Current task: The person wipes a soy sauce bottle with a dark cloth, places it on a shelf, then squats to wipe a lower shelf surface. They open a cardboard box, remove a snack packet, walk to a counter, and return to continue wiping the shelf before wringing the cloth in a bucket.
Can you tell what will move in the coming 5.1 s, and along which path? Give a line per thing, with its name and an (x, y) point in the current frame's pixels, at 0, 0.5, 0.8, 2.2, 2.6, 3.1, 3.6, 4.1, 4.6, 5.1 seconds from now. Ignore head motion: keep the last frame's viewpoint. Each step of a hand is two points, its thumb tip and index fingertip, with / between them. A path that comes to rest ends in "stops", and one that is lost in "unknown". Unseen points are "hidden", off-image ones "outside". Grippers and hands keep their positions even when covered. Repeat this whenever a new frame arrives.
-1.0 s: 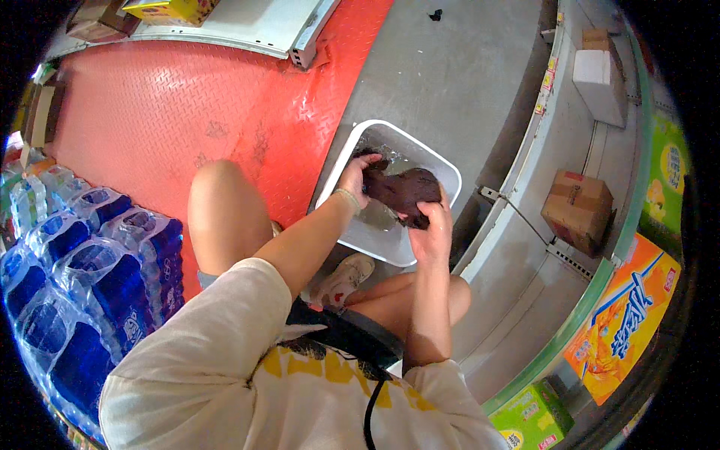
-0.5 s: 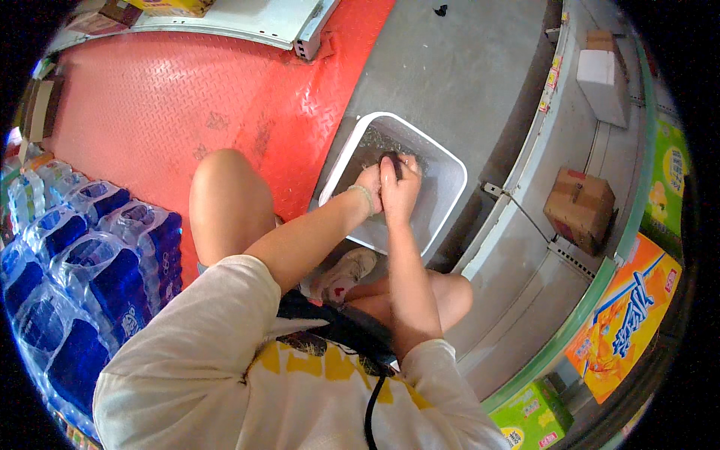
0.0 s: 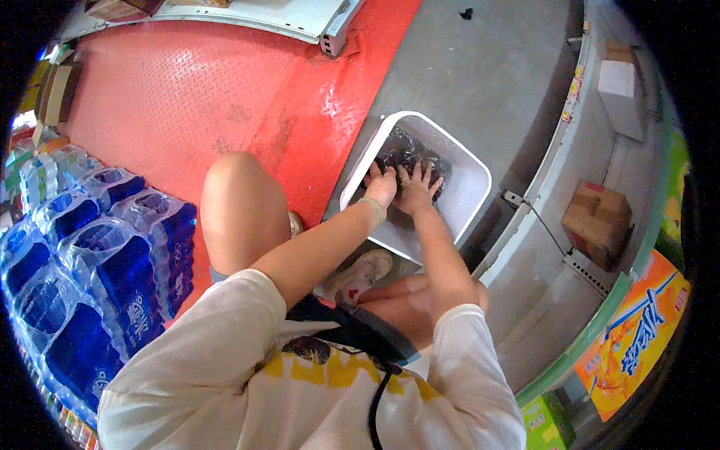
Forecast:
dark brown cloth: (407, 171) (421, 188) (449, 195) (407, 175) (435, 202) (421, 181) (412, 194) (406, 188) (418, 200) (416, 191)
left hand: (390, 167)/(369, 161) (409, 155)/(421, 165) (408, 150)/(425, 156) (395, 156)/(399, 160) (409, 164)/(414, 159) (423, 162)/(434, 177) (400, 172)/(399, 176) (388, 159)/(408, 173) (403, 161)/(425, 171) (428, 169)/(438, 180)
right hand: (406, 197)/(405, 165) (428, 207)/(435, 191) (475, 208)/(486, 194) (411, 177)/(413, 168) (446, 213)/(458, 196) (413, 179)/(417, 186) (432, 157)/(434, 165) (418, 192)/(419, 185) (437, 201)/(441, 199) (416, 173)/(417, 183)

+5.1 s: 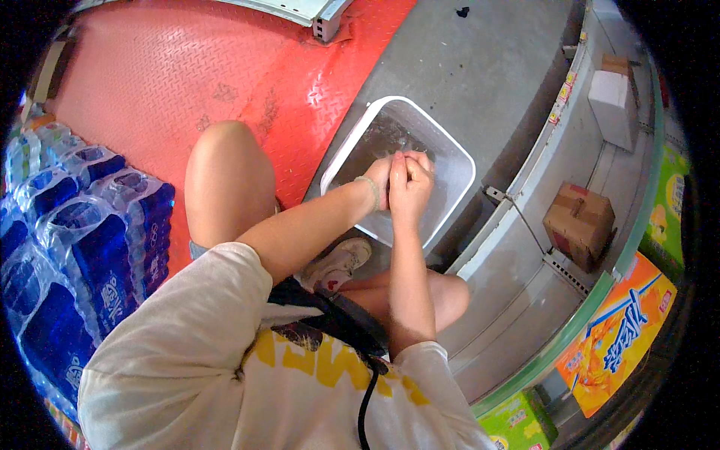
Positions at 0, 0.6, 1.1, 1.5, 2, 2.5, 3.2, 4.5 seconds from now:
dark brown cloth: (398, 175) (388, 163) (398, 179) (430, 202) (420, 178) (413, 183) (422, 181) (409, 191)
left hand: (411, 154)/(421, 166) (382, 160)/(368, 156) (389, 150)/(406, 168) (413, 167)/(413, 182) (421, 164)/(447, 177) (410, 214)/(402, 208) (413, 168)/(436, 184) (396, 200)/(394, 181)
right hand: (399, 156)/(400, 167) (397, 159)/(408, 150) (420, 204)/(413, 183) (457, 219)/(461, 201) (452, 168)/(424, 146) (411, 149)/(419, 156) (471, 170)/(443, 132) (435, 168)/(425, 176)

